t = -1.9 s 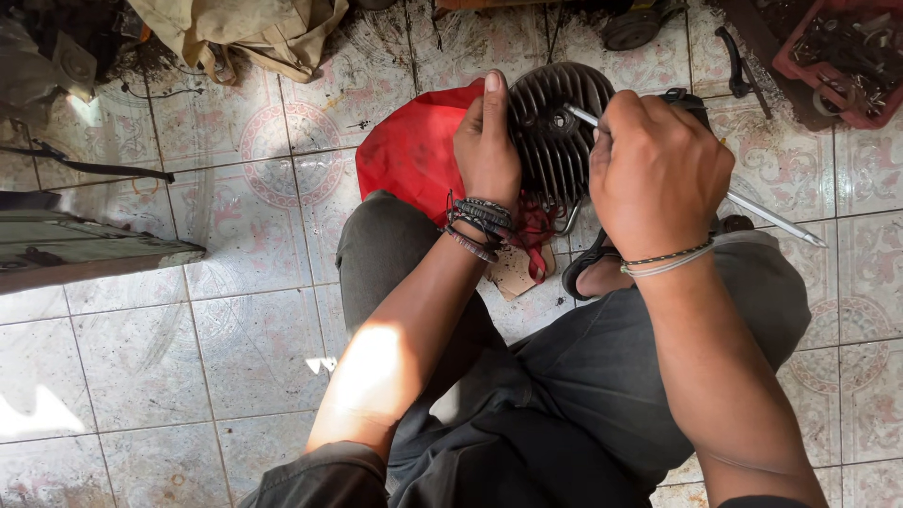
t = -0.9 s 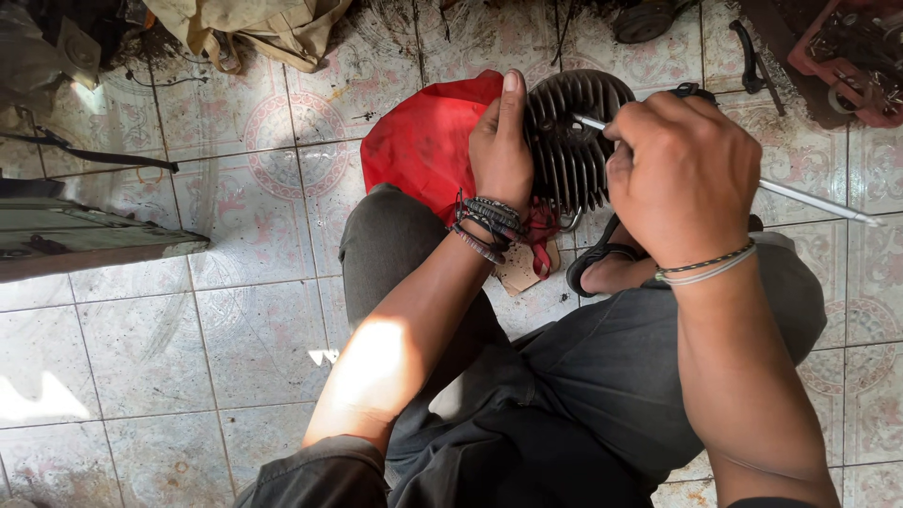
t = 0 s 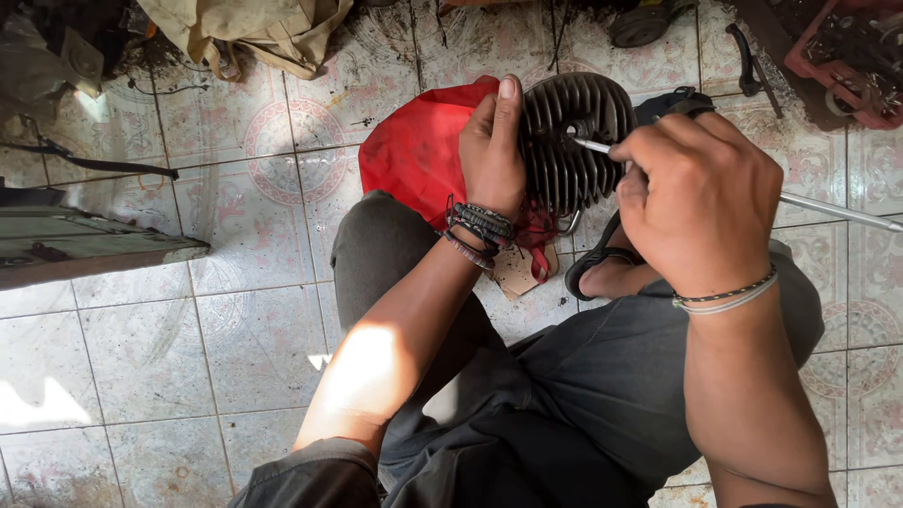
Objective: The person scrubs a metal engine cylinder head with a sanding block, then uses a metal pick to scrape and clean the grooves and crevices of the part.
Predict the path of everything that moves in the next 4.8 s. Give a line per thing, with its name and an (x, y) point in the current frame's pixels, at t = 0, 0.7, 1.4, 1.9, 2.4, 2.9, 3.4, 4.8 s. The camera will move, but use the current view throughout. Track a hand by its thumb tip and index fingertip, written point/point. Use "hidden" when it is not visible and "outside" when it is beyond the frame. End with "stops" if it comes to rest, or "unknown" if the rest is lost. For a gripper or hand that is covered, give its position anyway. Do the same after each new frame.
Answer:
left hand: (510, 92)/(508, 142) (521, 95)/(519, 139) (521, 97)/(523, 139) (515, 95)/(508, 142) (519, 96)/(513, 145) (502, 95)/(503, 143) stops
right hand: (646, 182)/(627, 166) (654, 185)/(632, 173) (631, 191)/(616, 179) (645, 181)/(626, 165) (624, 185)/(607, 174) (628, 177)/(616, 174) (628, 169)/(610, 157) (641, 169)/(636, 163)

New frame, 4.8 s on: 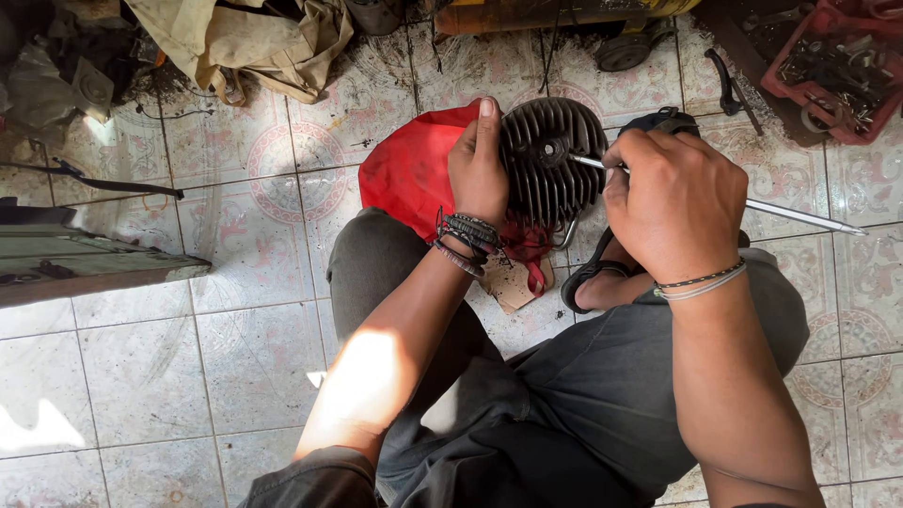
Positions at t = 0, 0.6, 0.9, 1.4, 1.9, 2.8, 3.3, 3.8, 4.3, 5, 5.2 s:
dark finned engine cylinder head: (550, 159) (542, 156) (521, 134) (523, 125) (530, 127) (521, 116) (510, 115) (509, 119) (516, 123) stops
long thin metal pick: (718, 195) (715, 191) (696, 177) (681, 166) (676, 169) (664, 176) (666, 184) (732, 169) (699, 159) (699, 156) (758, 149)
left hand: (489, 114)/(501, 153) (471, 108)/(469, 161) (430, 97)/(503, 95) (431, 97)/(488, 92) (439, 99)/(509, 93) (427, 96)/(493, 85) (419, 95)/(475, 87) (417, 96)/(470, 95) (425, 96)/(465, 100) stops
right hand: (625, 182)/(620, 176) (636, 174)/(633, 166) (655, 168)/(633, 148) (634, 145)/(629, 129) (633, 152)/(627, 130) (623, 172)/(606, 159) (629, 182)/(621, 177) (677, 141)/(674, 138) (617, 166)/(622, 161) (617, 169)/(621, 160) (668, 143)/(675, 136)

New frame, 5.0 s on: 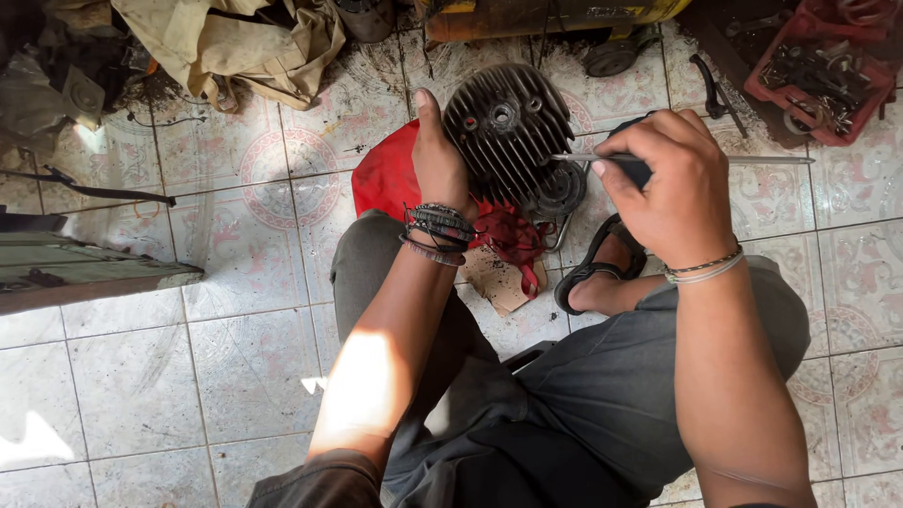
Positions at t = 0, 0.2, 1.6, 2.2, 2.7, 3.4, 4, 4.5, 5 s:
dark finned engine cylinder head: (506, 131) (503, 132) (525, 129) (535, 124) (547, 129) (559, 116) (564, 106) (541, 87) (538, 78)
long thin metal pick: (683, 158) (739, 150) (630, 143) (626, 144) (623, 182) (638, 171) (659, 155) (702, 183) (652, 231)
left hand: (419, 101)/(455, 114) (414, 101)/(452, 110) (441, 105)/(493, 119) (455, 99)/(510, 109) (464, 112)/(522, 92) (464, 127)/(494, 87) (529, 139)/(514, 105) (505, 119)/(490, 90) (508, 118)/(488, 89)
right hand: (605, 171)/(608, 163) (653, 145)/(660, 139) (596, 137)/(589, 127) (572, 146)/(594, 135) (572, 166)/(583, 153) (550, 188)/(611, 136) (655, 127)/(640, 94) (680, 168)/(683, 83) (569, 183)/(574, 173)

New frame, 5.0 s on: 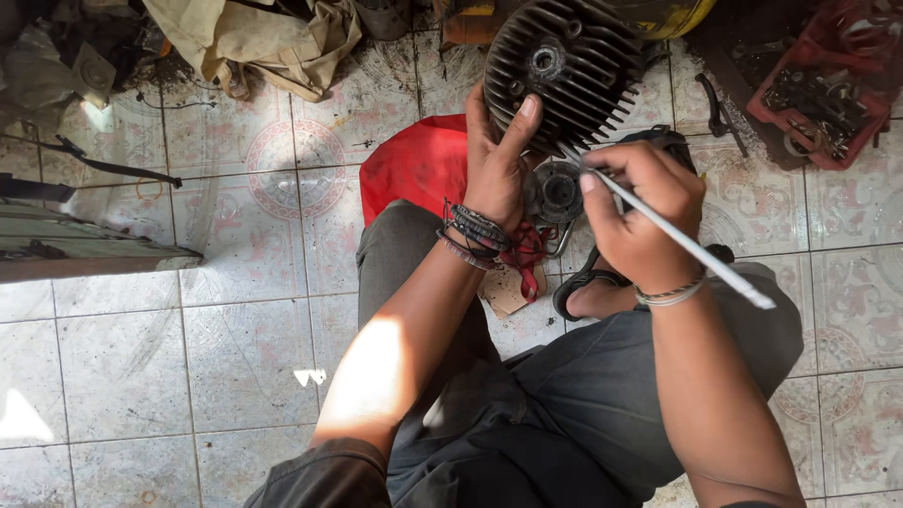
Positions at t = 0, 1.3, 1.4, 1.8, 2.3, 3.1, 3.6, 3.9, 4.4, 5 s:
dark finned engine cylinder head: (563, 76) (558, 76) (561, 77) (553, 72) (557, 76) (545, 74) (547, 74) (542, 68) (544, 82) (557, 100)
long thin metal pick: (667, 227) (652, 205) (628, 227) (674, 211) (652, 215) (617, 233) (675, 220) (677, 180) (659, 185) (629, 201)
left hand: (531, 113)/(512, 84) (533, 107)/(506, 85) (535, 108)/(511, 86) (529, 107)/(504, 85) (530, 109)/(502, 84) (520, 106)/(492, 83) (521, 104)/(494, 80) (518, 111)/(492, 81) (523, 114)/(488, 86) (555, 136)/(513, 95)
right hand: (589, 178)/(593, 169) (594, 163)/(587, 161) (584, 171)/(579, 169) (616, 160)/(607, 161) (591, 161)/(585, 165) (573, 169)/(569, 178) (620, 162)/(594, 177) (639, 174)/(662, 166) (638, 196)/(632, 177) (604, 194)/(598, 184)

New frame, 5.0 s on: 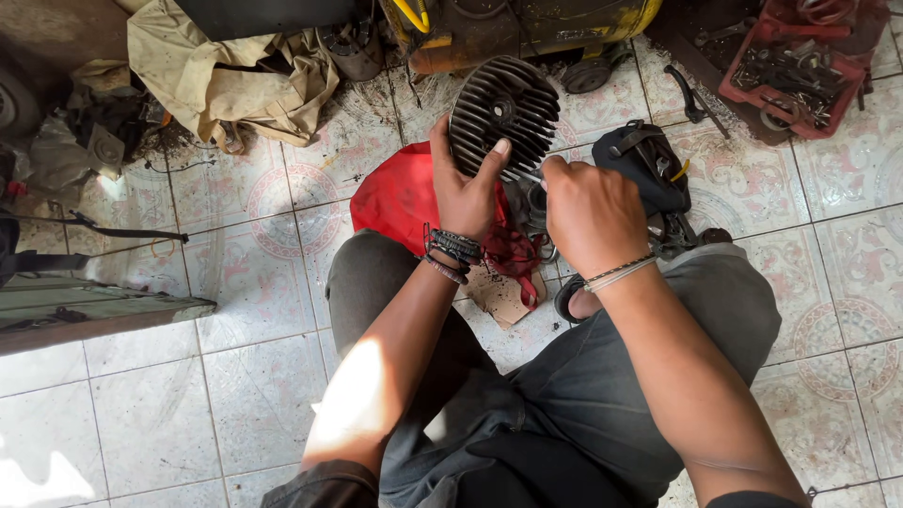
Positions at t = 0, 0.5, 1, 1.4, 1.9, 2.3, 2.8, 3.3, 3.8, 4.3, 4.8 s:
dark finned engine cylinder head: (504, 117) (499, 119) (493, 111) (481, 110) (482, 110) (483, 107) (478, 106) (480, 109) (485, 115) (481, 117) (490, 123)
long thin metal pick: (586, 200) (578, 187) (536, 194) (528, 193) (573, 175) (587, 176) (590, 165) (589, 156) (661, 130) (601, 203) (597, 203)
left hand: (507, 150)/(463, 118) (492, 141)/(457, 122) (467, 136)/(449, 123) (459, 132)/(436, 116) (462, 132)/(441, 117) (453, 136)/(437, 118) (450, 140)/(435, 119) (453, 142)/(439, 121) (459, 146)/(445, 126) (458, 147)/(440, 125) (473, 146)/(448, 125)
right hand: (561, 198)/(555, 189) (507, 203)/(501, 189) (519, 198)/(507, 182) (518, 203)/(505, 191) (571, 181)/(565, 177) (589, 185)/(577, 178) (587, 174)/(583, 160) (587, 161)/(582, 153) (726, 126)/(693, 128) (557, 199)/(553, 182) (547, 197)/(539, 195)

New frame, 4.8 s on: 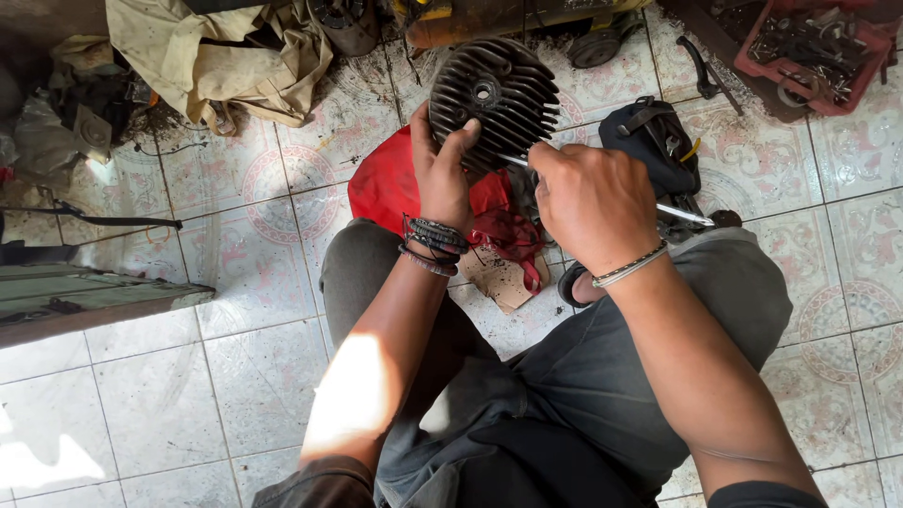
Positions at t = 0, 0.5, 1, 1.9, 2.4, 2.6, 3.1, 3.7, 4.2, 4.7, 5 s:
dark finned engine cylinder head: (492, 103) (492, 103) (495, 104) (501, 111) (503, 123) (501, 122) (501, 124) (503, 120) (505, 120) (491, 110) (483, 106)
long thin metal pick: (607, 190) (606, 189) (605, 193) (630, 183) (616, 185) (611, 188) (608, 189) (622, 201) (610, 199) (655, 164) (655, 156)
left hand: (474, 129)/(447, 106) (470, 132)/(445, 110) (475, 133)/(453, 112) (486, 133)/(462, 111) (488, 139)/(462, 115) (478, 138)/(456, 116) (481, 141)/(459, 118) (476, 142)/(459, 119) (479, 147)/(465, 122) (447, 140)/(445, 114) (436, 141)/(435, 106)
right hand: (553, 185)/(544, 183) (554, 185)/(542, 181) (552, 187)/(549, 184) (578, 179)/(567, 174) (559, 190)/(551, 188) (553, 192)/(547, 191) (552, 180)/(550, 191) (569, 191)/(563, 195) (555, 189)/(548, 191) (625, 152)/(621, 151) (628, 143)/(622, 139)

